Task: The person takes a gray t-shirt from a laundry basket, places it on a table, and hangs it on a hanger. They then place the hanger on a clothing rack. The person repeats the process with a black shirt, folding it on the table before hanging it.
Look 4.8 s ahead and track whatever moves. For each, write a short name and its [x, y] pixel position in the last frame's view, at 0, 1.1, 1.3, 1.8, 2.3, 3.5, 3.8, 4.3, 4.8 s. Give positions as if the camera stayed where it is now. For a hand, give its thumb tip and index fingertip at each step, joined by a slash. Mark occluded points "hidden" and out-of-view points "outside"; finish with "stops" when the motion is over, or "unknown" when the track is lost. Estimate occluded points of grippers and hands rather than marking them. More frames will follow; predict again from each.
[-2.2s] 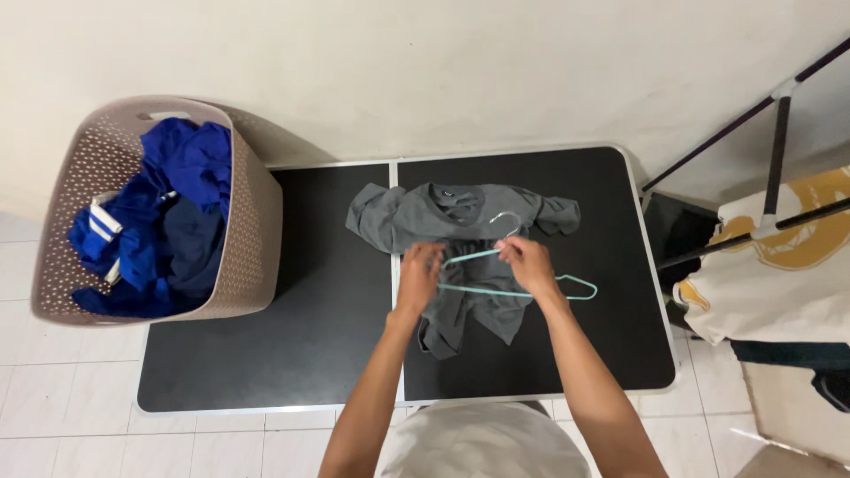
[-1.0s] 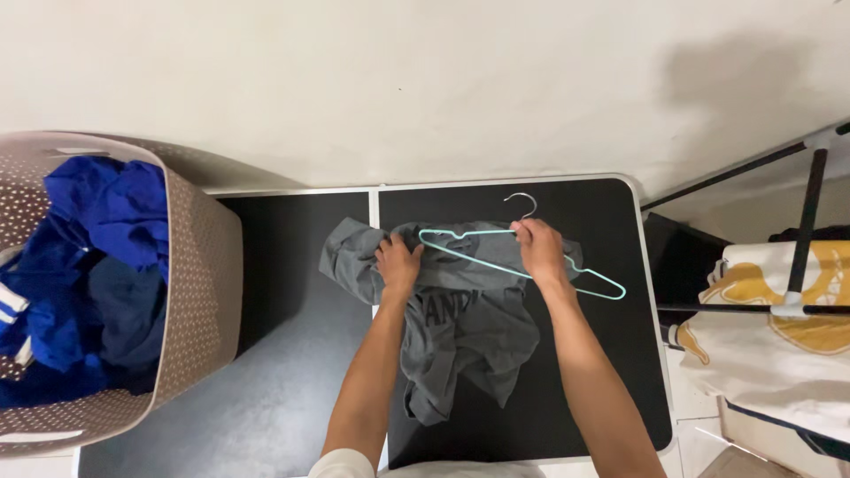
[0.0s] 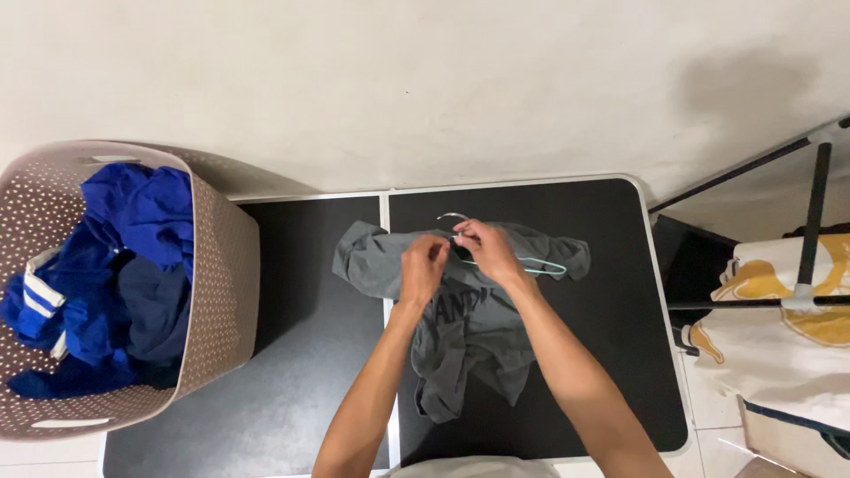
mint green hanger: [475, 252] [429, 254] [429, 255] [422, 262] [421, 262] [416, 257] [419, 259] [413, 258] [409, 253]
left hand: [447, 246]/[444, 244] [418, 250]/[421, 239] [421, 250]/[422, 240] [416, 263]/[423, 252] [411, 264]/[421, 251] [407, 256]/[410, 244] [411, 263]/[415, 251] [403, 259]/[405, 250] [400, 256]/[406, 247]
right hand: [460, 239]/[460, 233] [526, 220]/[529, 224] [514, 231]/[522, 253] [481, 263]/[488, 249] [475, 239]/[479, 231] [494, 246]/[492, 238] [481, 249]/[497, 259] [494, 244]/[491, 241] [515, 246]/[511, 243]

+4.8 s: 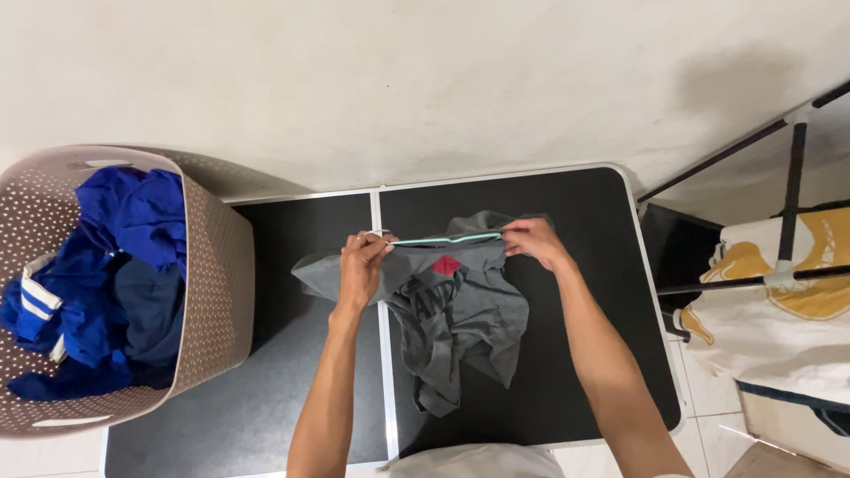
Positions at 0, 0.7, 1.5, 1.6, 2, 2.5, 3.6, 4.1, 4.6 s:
mint green hanger: [401, 246] [410, 245] [415, 244] [415, 244] [423, 246] [440, 241] [451, 235] [431, 225] [431, 226]
left hand: [391, 247]/[396, 238] [407, 245]/[408, 234] [411, 247]/[412, 237] [410, 248]/[411, 237] [416, 248]/[420, 236] [388, 262]/[387, 244] [390, 255]/[387, 236] [374, 251]/[377, 239] [377, 246]/[377, 240]
right hand: [506, 236]/[502, 233] [484, 228]/[489, 220] [476, 227]/[485, 224] [478, 219]/[485, 217] [440, 248]/[434, 239] [452, 233]/[449, 230] [455, 230]/[450, 225] [501, 222]/[501, 218] [488, 234]/[493, 224]

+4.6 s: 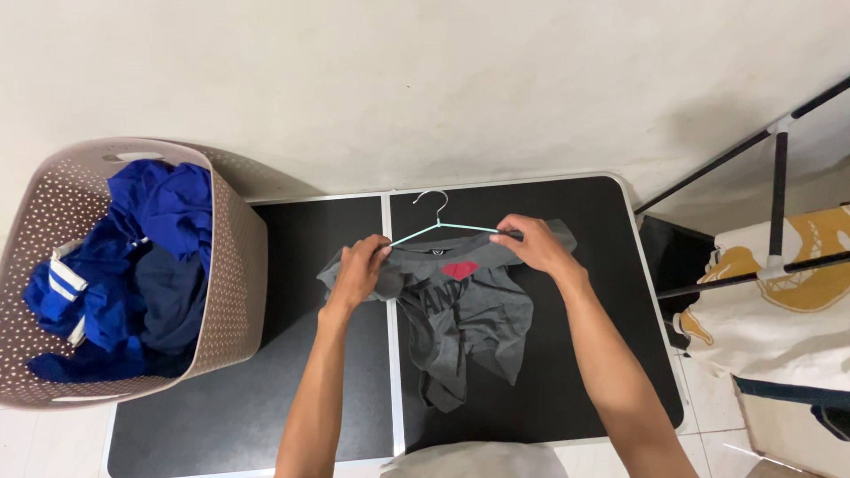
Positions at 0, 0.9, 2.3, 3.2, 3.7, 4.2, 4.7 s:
gray t-shirt: [460, 297] [460, 295] [504, 326] [609, 394] [668, 417] [753, 461] [845, 454]
mint green hanger: [440, 231] [466, 215] [529, 253] [658, 331] [739, 360] outside outside
left hand: [388, 248]/[387, 243] [373, 249]/[341, 244] [479, 262]/[481, 249] [605, 319]/[603, 316] [690, 359]/[686, 346] [769, 426]/[774, 407] outside
right hand: [494, 239]/[499, 231] [515, 231]/[513, 229] [580, 274]/[577, 267] [715, 389]/[709, 373] [787, 447]/[777, 431] outside outside

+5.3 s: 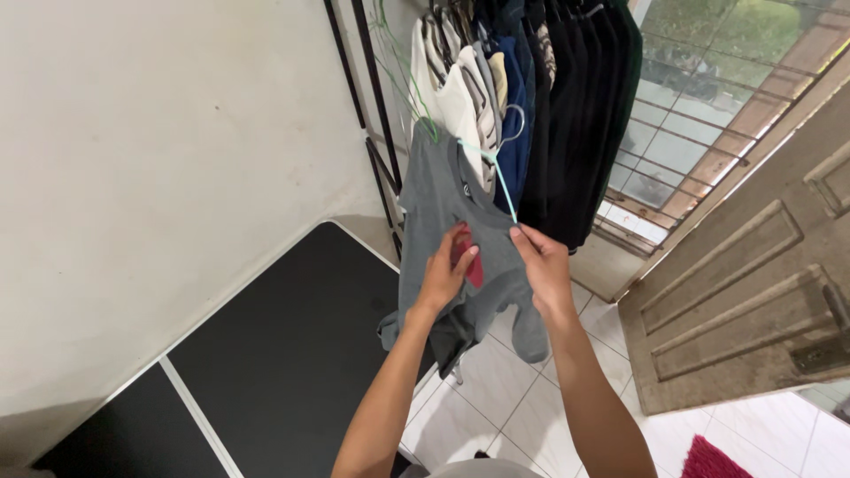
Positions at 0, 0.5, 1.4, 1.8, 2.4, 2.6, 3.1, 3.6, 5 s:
gray t-shirt: [458, 252] [442, 208] [424, 192] [411, 169] [408, 163] [406, 168] [398, 165] [410, 166] [430, 156]
mint green hanger: [491, 165] [471, 112] [416, 78] [403, 40] [392, 27] [393, 29] [379, 23] [393, 22] [393, 22]
left hand: [475, 250]/[460, 224] [454, 213]/[446, 188] [402, 145]/[396, 123] [392, 139]/[380, 109] [381, 130]/[363, 96] [375, 118]/[364, 93] [391, 107]/[379, 84] [421, 107]/[406, 80] [435, 108]/[423, 77]
right hand: [514, 231]/[512, 225] [488, 181]/[487, 177] [441, 145]/[444, 137] [424, 102]/[424, 96] [408, 74]/[410, 73] [406, 77]/[412, 67] [410, 93]/[409, 84] [430, 93]/[433, 75] [446, 85]/[457, 77]

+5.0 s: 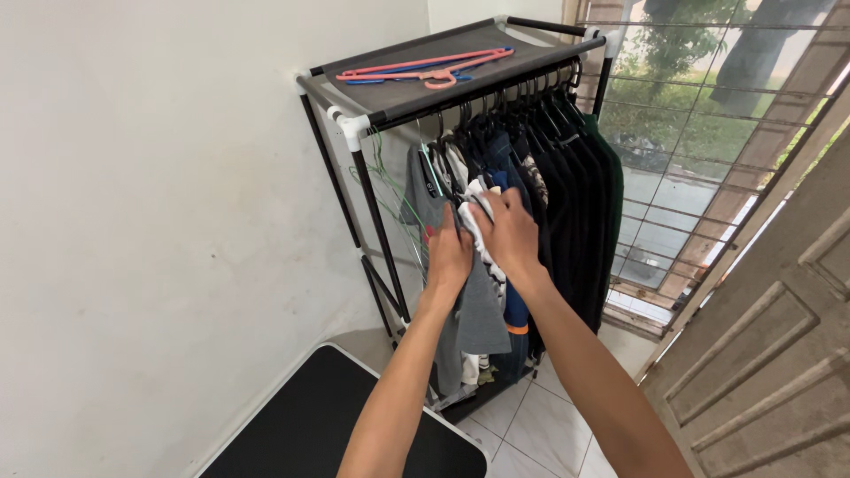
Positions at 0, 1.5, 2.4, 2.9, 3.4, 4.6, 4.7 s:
gray t-shirt: [462, 279] [443, 286] [439, 289] [433, 298] stops
left hand: [462, 232]/[445, 203] [457, 241]/[437, 211] [455, 239]/[433, 213] [403, 246]/[388, 226] [399, 262]/[384, 240] [407, 261]/[384, 240] [410, 265]/[389, 238]
right hand: [473, 212]/[482, 203] [486, 221]/[487, 208] [484, 217]/[487, 201] [442, 219]/[439, 209] [409, 246]/[412, 224] [417, 229]/[418, 222] [419, 227]/[420, 219]

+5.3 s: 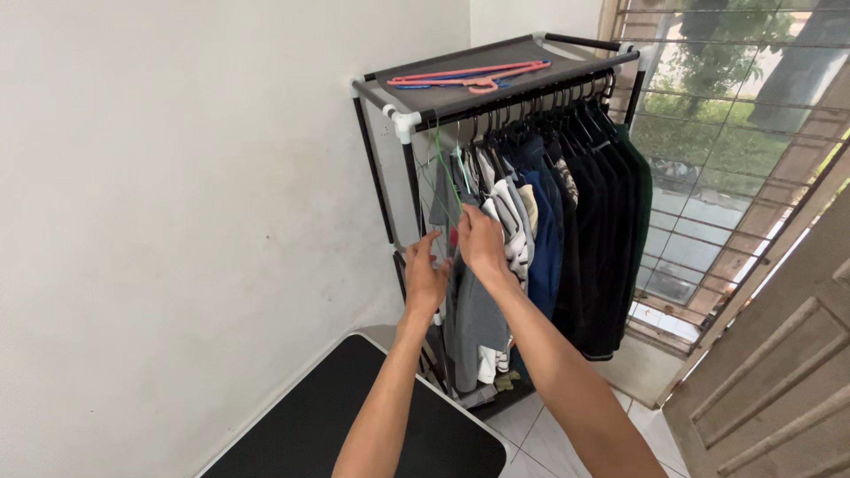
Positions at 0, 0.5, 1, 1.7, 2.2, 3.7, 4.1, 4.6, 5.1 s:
bright green wire hanger: [446, 170] [451, 179] [454, 181] [467, 167] [473, 170] [453, 178] stops
left hand: [448, 261]/[437, 232] [435, 259]/[418, 225] [424, 255]/[418, 224] [442, 241]/[430, 221] [436, 239]/[436, 242] [453, 258]/[445, 238] [447, 257]/[437, 238] [443, 242]/[437, 228] [452, 227]/[446, 214]
right hand: [464, 214]/[464, 203] [467, 228]/[466, 215] [467, 243]/[470, 217] [479, 225]/[480, 206] [480, 228]/[481, 213] [451, 224]/[449, 213] [458, 222]/[457, 214] [456, 232]/[456, 226] [457, 234]/[456, 221]

